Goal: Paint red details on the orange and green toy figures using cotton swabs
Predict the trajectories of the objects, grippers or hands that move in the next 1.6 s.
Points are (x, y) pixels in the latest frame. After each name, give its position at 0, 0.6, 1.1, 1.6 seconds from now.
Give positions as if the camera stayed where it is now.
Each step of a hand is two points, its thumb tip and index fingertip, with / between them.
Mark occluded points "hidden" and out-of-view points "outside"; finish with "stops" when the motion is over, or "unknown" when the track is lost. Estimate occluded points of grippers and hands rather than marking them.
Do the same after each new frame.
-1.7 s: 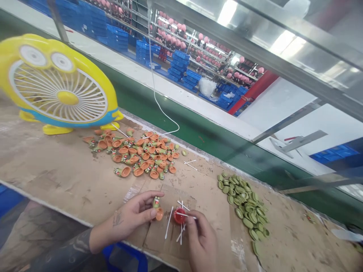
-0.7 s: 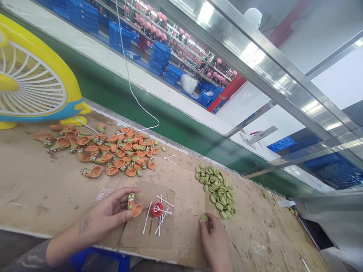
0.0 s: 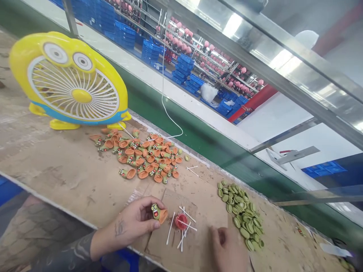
orange and green toy figure: (159, 214) (161, 217) (160, 222) (159, 225)
green oval toy base: (209, 235) (201, 237) (167, 228) (162, 231)
left hand: (162, 226)/(163, 210) (160, 227)/(165, 212) (158, 235)/(164, 216) (155, 240)/(162, 219)
right hand: (213, 224)/(215, 236) (201, 242)/(203, 230) (169, 233)/(170, 219) (167, 232)/(165, 221)

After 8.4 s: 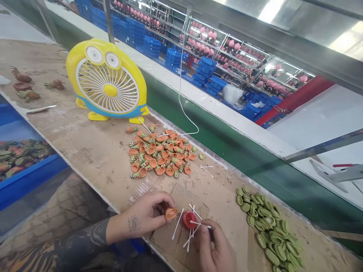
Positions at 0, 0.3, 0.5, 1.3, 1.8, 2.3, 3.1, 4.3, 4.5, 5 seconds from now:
white cotton swab: (200, 224) (199, 228) (187, 223) (203, 223) (203, 224) (188, 222) (197, 224) (189, 218) (201, 225) (202, 225)
orange and green toy figure: (170, 214) (170, 216) (171, 216) (171, 213) (172, 213) (172, 214) (168, 209) (168, 212) (169, 209) (168, 205)
left hand: (170, 220)/(173, 213) (169, 221)/(173, 214) (170, 221)/(174, 215) (168, 222)/(175, 214) (169, 221)/(176, 212) (170, 222)/(178, 213) (166, 216)/(175, 198) (166, 222)/(175, 211) (167, 220)/(174, 208) (172, 213)/(172, 204)
right hand: (207, 226)/(202, 227) (203, 229)/(199, 229) (193, 226)/(189, 224) (206, 224)/(201, 226) (205, 225)/(201, 226) (193, 225)/(188, 223) (201, 225)/(196, 226) (194, 225)/(188, 221) (204, 228)/(200, 226) (205, 225)/(201, 227)

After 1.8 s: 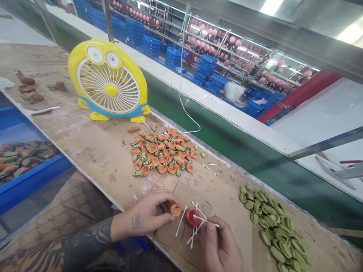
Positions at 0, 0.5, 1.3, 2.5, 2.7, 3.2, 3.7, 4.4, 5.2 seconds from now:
white cotton swab: (206, 221) (192, 218) (200, 220) (192, 215) (204, 221) (206, 221) (190, 213) (200, 216) (199, 218)
orange and green toy figure: (175, 210) (175, 210) (171, 206) (171, 209) (172, 206) (171, 202) stops
left hand: (172, 218)/(179, 209) (173, 218)/(181, 209) (169, 213)/(178, 195) (169, 218)/(178, 207) (170, 217)/(177, 205) (175, 209)/(175, 201) (174, 211)/(175, 205) (173, 205)/(172, 208) (173, 204)/(172, 207)
right hand: (208, 222)/(204, 222) (197, 221)/(191, 219) (205, 221)/(199, 222) (197, 221)/(192, 217) (207, 224)/(203, 223) (208, 221)/(204, 223) (196, 214)/(190, 215) (208, 220)/(202, 216) (241, 229)/(234, 226)

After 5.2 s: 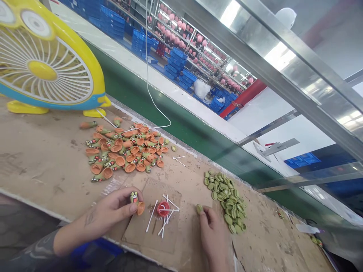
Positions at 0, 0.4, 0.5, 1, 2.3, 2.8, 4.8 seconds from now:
orange and green toy figure: (137, 203) (138, 203) (138, 204) (137, 208) (135, 210) (134, 213) hidden
green oval toy base: (199, 209) (199, 207) (195, 208) (178, 211) (145, 211) (143, 213) hidden
left hand: (139, 204)/(140, 207) (139, 205)/(141, 206) (139, 206)/(141, 204) (136, 222)/(142, 205) (130, 224)/(142, 204) (132, 227)/(141, 206) unknown
right hand: (204, 209)/(199, 208) (195, 206)/(198, 204) (194, 206)/(195, 206) (180, 217)/(184, 207) (144, 218)/(150, 206) (142, 221)/(146, 208) unknown

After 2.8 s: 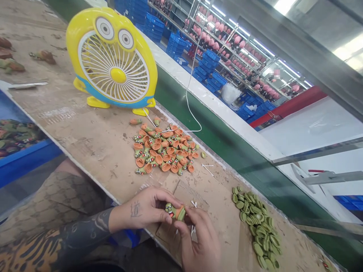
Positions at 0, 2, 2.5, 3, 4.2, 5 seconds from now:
orange and green toy figure: (136, 122) (136, 122) (136, 122) (142, 132) (175, 213) (175, 213)

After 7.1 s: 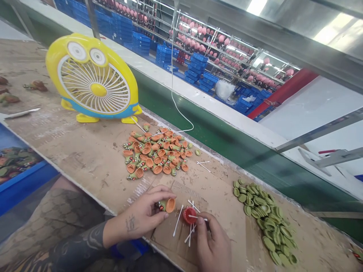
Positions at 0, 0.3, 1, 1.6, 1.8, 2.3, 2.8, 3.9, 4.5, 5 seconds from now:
white cotton swab: (198, 218) (205, 222) (185, 220) (200, 217) (198, 218) (194, 216) (184, 212) (200, 215) stops
green oval toy base: hidden hidden hidden hidden hidden hidden hidden (271, 246) (230, 236) (227, 233)
left hand: (165, 214)/(177, 201) (167, 218)/(172, 205) (165, 223)/(173, 210) (168, 218)/(172, 204) (169, 217)/(169, 203) (167, 213)/(171, 200) (168, 212)/(173, 195) (169, 201)/(172, 191) (166, 203)/(171, 191) (168, 212)/(171, 197)
right hand: (201, 217)/(195, 219) (207, 221)/(201, 223) (188, 223)/(184, 220) (203, 219)/(198, 220) (202, 215)/(196, 219) (201, 220)/(196, 218) (189, 213)/(183, 213) (266, 238)/(273, 241) (233, 240)/(228, 226) (227, 237)/(228, 231)

